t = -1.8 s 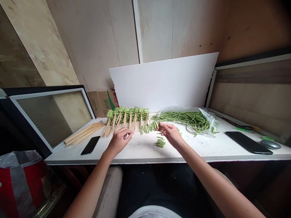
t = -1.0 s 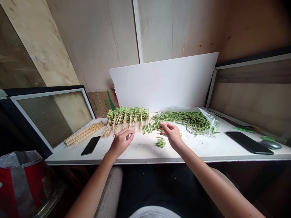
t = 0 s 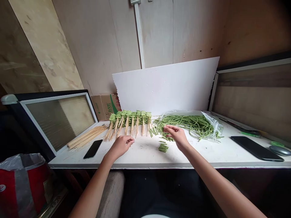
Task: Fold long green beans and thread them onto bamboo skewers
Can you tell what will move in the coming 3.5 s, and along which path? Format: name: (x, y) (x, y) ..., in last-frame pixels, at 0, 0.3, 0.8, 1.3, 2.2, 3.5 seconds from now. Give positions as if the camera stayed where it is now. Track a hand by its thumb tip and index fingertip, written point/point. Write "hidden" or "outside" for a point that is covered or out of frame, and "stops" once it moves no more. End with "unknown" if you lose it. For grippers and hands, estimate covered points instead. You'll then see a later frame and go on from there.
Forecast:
bamboo skewer loaded with green bean pieces: (156, 130) (149, 122) (118, 118) (115, 115) (116, 116) hidden
left hand: (134, 141)/(135, 143) (131, 138)/(132, 138) (112, 131)/(112, 132) (113, 122)/(111, 121) (114, 122)/(112, 120) (113, 131)/(109, 130)
right hand: (164, 127)/(164, 126) (169, 124)/(166, 125) (170, 125)/(167, 126) (165, 128)/(162, 130) (166, 128)/(164, 130) (164, 130)/(161, 131)

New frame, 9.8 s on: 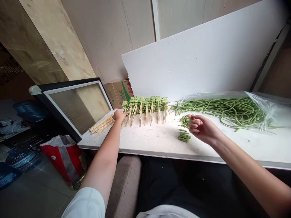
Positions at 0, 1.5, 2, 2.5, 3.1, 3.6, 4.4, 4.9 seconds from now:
thin bamboo skewer: hidden hidden hidden (103, 123) (121, 101) (154, 102) (166, 115) (169, 116)
short green bean piece: hidden hidden hidden hidden hidden (185, 126) (211, 99) (208, 102)
right hand: (190, 117)/(191, 115) (190, 119)/(190, 116) (187, 119)/(187, 117) (188, 119)/(187, 118) (185, 129)/(184, 129) (184, 127)/(184, 130) (214, 101)/(208, 100) (210, 103)/(204, 103)

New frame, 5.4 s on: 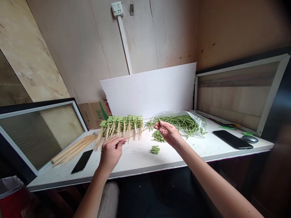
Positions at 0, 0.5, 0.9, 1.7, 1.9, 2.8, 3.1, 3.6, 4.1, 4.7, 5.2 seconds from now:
thin bamboo skewer: (137, 134) (136, 135) (136, 136) (140, 139) (140, 139) (141, 138) (141, 137) (141, 137) (140, 136) (139, 137) (138, 137)
short green bean piece: (160, 122) (158, 124) (157, 125) (144, 133) (144, 134) (144, 135) (144, 135) (144, 135) (143, 134) (142, 135) (140, 135)
short green bean piece: hidden hidden hidden hidden hidden (157, 145) (155, 139) (161, 121) (160, 122) (159, 124) (157, 125)
left hand: (123, 140)/(127, 140) (123, 140)/(127, 140) (122, 140)/(127, 140) (130, 142)/(133, 146) (131, 143)/(135, 147) (133, 143)/(134, 145) (133, 142)/(134, 145) (133, 142)/(134, 145) (132, 142)/(133, 144) (128, 143)/(131, 144) (125, 143)/(130, 144)
right hand: (161, 122)/(158, 122) (159, 123)/(157, 124) (157, 125)/(156, 125) (147, 135)/(145, 136) (146, 136)/(145, 137) (157, 144)/(156, 146) (155, 139)/(155, 139) (163, 122)/(160, 123) (162, 123)/(160, 123) (160, 124)/(159, 125) (158, 126)/(156, 127)

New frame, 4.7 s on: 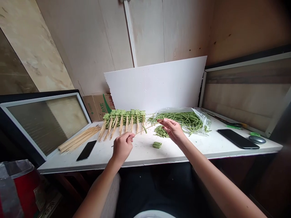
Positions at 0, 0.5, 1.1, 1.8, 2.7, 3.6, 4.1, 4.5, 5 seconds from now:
short green bean piece: (163, 119) (161, 120) (159, 122) (148, 130) (149, 131) (144, 127) (145, 128) (144, 129) (143, 130)
short green bean piece: hidden hidden hidden hidden (158, 142) (163, 120) (164, 121) (162, 122) (161, 123)
left hand: (131, 136)/(134, 137) (128, 136)/(133, 137) (130, 135)/(133, 139) (135, 137)/(138, 143) (135, 136)/(137, 138) (130, 134)/(132, 135) stops
right hand: (164, 119)/(163, 120) (162, 121)/(160, 122) (158, 124)/(158, 124) (150, 131)/(150, 131) (159, 141)/(159, 143) (165, 120)/(161, 121) (165, 120)/(162, 121) (163, 121)/(162, 122) (161, 123)/(160, 123)

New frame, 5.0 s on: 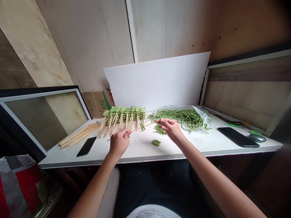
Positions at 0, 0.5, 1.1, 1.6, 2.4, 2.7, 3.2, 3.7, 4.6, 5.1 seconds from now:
short green bean piece: (161, 121) (159, 121) (150, 124) (159, 119) (162, 115) (162, 115) (162, 117) (161, 120) (160, 117) (159, 118)
right hand: (162, 120)/(160, 120) (160, 120)/(159, 121) (152, 126)/(151, 124) (161, 120)/(160, 120) (163, 118)/(162, 118) (163, 118)/(161, 118) (163, 118)/(161, 119) (161, 120)/(160, 121) stops

